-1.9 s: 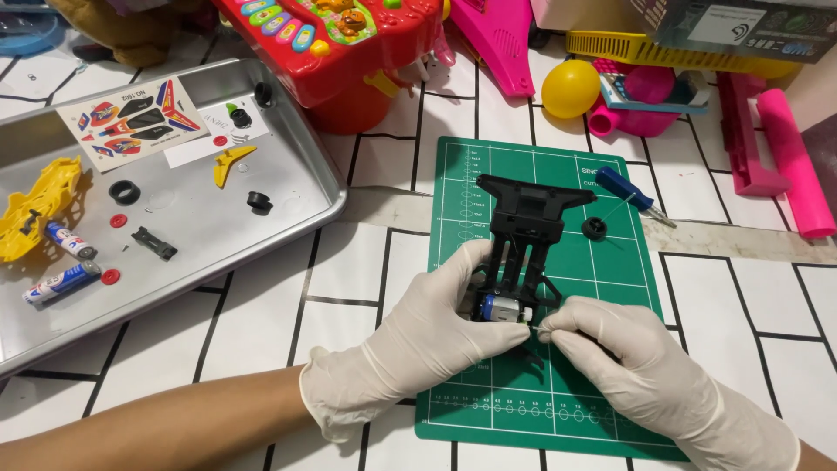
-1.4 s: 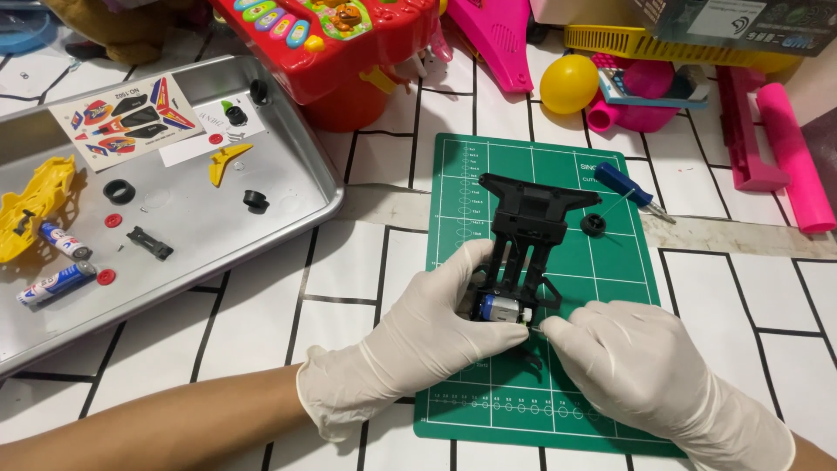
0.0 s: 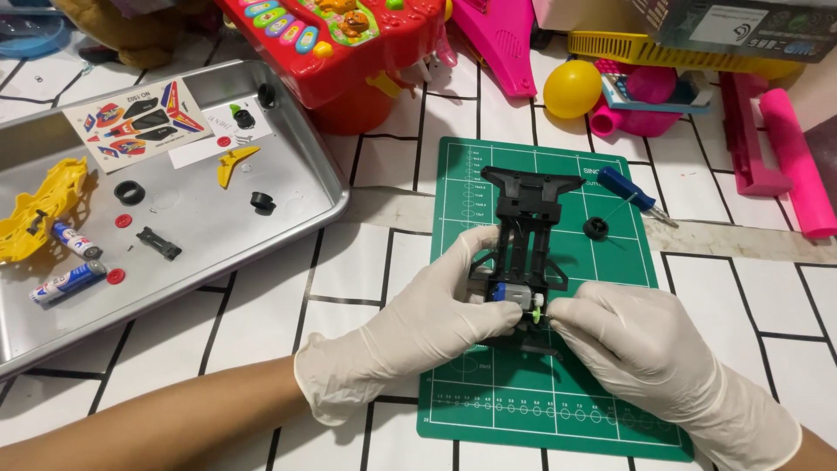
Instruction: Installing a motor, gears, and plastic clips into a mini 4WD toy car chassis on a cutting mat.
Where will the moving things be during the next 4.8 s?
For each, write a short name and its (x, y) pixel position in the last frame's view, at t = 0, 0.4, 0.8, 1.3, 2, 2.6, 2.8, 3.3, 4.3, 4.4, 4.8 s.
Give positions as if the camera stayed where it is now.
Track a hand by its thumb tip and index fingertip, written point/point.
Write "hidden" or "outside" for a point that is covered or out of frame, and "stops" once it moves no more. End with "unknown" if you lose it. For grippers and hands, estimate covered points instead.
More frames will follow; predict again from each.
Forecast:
black wheel on metal axle: hidden hidden hidden (591, 317) (583, 320) (581, 331) (580, 331) (575, 328) (563, 321) stops
left hand: (517, 309)/(524, 242) (535, 319)/(512, 237) (537, 310)/(518, 240) (532, 309)/(511, 241) (528, 311)/(510, 239) (529, 313)/(510, 239) stops
right hand: (561, 314)/(553, 301) (557, 321)/(546, 305) (549, 318)/(548, 314) (588, 335)/(585, 300) (574, 340)/(579, 302) (572, 350)/(579, 315) (573, 351)/(578, 315) (569, 347)/(572, 315) (554, 342)/(571, 307) stops

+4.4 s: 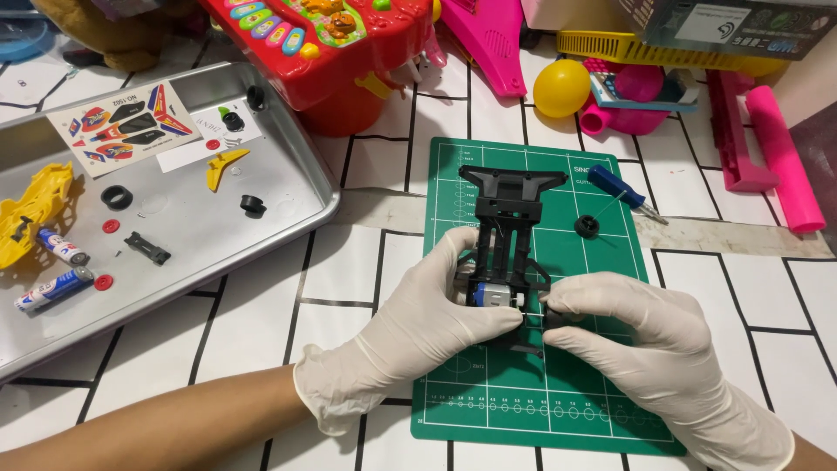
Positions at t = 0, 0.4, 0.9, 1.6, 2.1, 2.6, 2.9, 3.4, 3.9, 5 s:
left hand: (520, 316)/(503, 242) (520, 316)/(503, 245) (521, 316)/(506, 245) (499, 274)/(507, 246) (486, 267)/(496, 243) (517, 314)/(503, 240) (518, 317)/(505, 244) (517, 317)/(506, 244) (520, 318)/(510, 249) (524, 321)/(513, 253)
right hand: (548, 339)/(559, 304) (544, 341)/(557, 309) (551, 340)/(555, 301) (553, 327)/(557, 297) (552, 328)/(556, 298) (546, 339)/(553, 301) (546, 341)/(554, 301) (541, 340)/(551, 307) (541, 342)/(551, 306) (532, 341)/(539, 310)

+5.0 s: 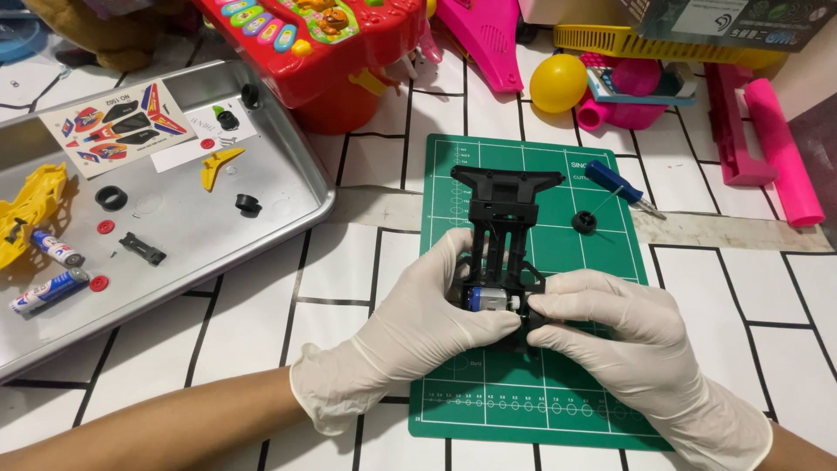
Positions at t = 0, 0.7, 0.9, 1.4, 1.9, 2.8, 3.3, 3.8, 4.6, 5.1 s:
black toy car chassis with motor: (498, 254) (498, 254) (497, 253) (496, 249) (498, 252) (499, 252) (497, 250) (502, 245) (542, 237) (552, 240)
black wheel on metal axle: (536, 319) (533, 318) (532, 317) (536, 313) (532, 317) (532, 311) (532, 311) (543, 299) (564, 291) (583, 289)
left hand: (520, 318)/(509, 250) (519, 318)/(508, 253) (519, 317)/(509, 249) (517, 316)/(508, 243) (518, 317)/(510, 246) (523, 314)/(510, 249) (524, 311)/(512, 249) (501, 278)/(511, 232) (526, 293)/(508, 253) (340, 263)/(337, 250)
right hand: (528, 337)/(535, 306) (529, 336)/(535, 302) (528, 335)/(533, 301) (536, 335)/(540, 296) (533, 337)/(541, 301) (533, 327)/(538, 302) (535, 323)/(531, 302) (559, 297)/(541, 233) (530, 288)/(524, 213) (536, 289)/(535, 221)

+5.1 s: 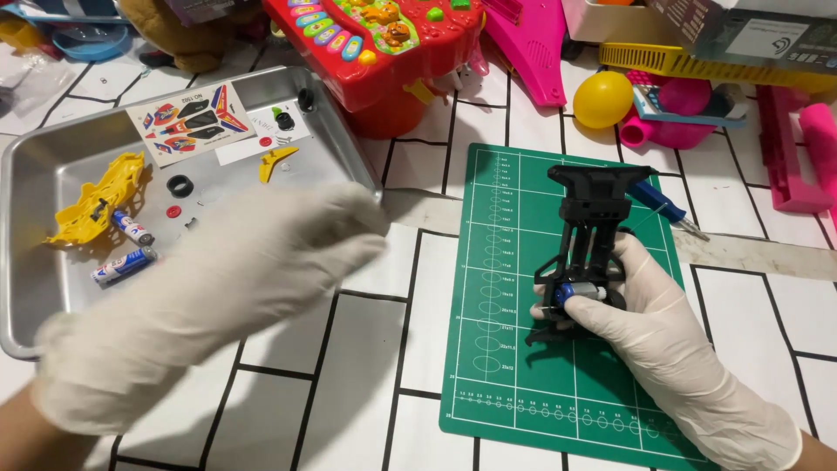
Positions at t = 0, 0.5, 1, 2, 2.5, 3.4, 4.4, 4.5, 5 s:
black plastic wheel hub: (302, 198) (304, 200) (352, 217) (525, 289) (527, 293) stops
left hand: (381, 254)/(378, 243) (306, 206)/(302, 189) (370, 235)/(365, 205) (530, 312)/(532, 274) (532, 317)/(531, 278) (536, 318)/(532, 290) stops

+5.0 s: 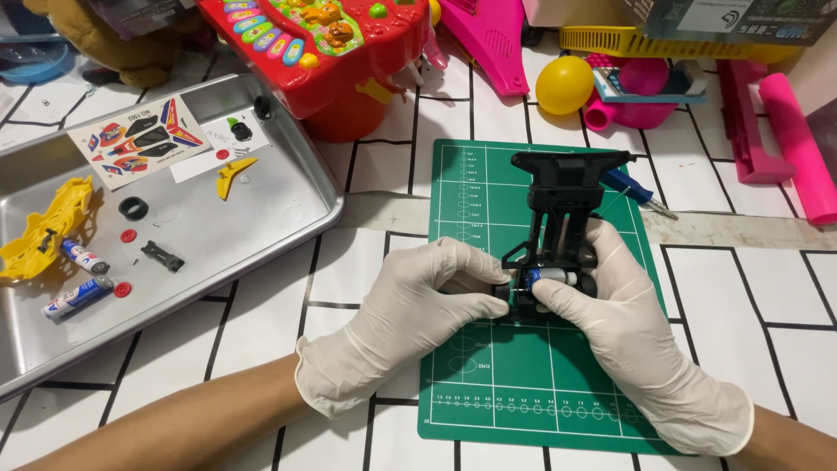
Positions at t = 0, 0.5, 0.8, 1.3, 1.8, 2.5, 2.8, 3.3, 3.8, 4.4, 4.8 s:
left hand: (507, 316)/(499, 280) (506, 311)/(503, 282) (504, 306)/(500, 281) (507, 298)/(500, 276) (507, 309)/(500, 273) (503, 314)/(499, 276) (504, 306)/(505, 277) (505, 312)/(498, 280) (503, 305)/(501, 278) stops

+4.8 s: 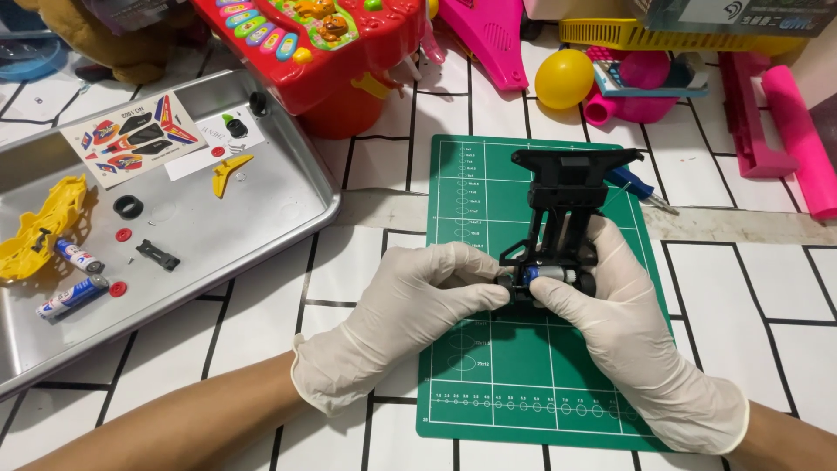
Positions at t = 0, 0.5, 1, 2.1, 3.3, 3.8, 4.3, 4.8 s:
left hand: (504, 299)/(500, 276) (503, 314)/(499, 280) (502, 315)/(494, 284) (501, 303)/(496, 287) (501, 304)/(498, 278) (504, 300)/(498, 283) (284, 248)/(240, 269) (117, 211)/(151, 205)
right hand: (537, 279)/(547, 210) (531, 284)/(541, 215) (528, 287)/(539, 217) (534, 288)/(549, 217) (530, 281)/(543, 214) (520, 294)/(541, 217) (524, 295)/(545, 218) (531, 288)/(549, 223)

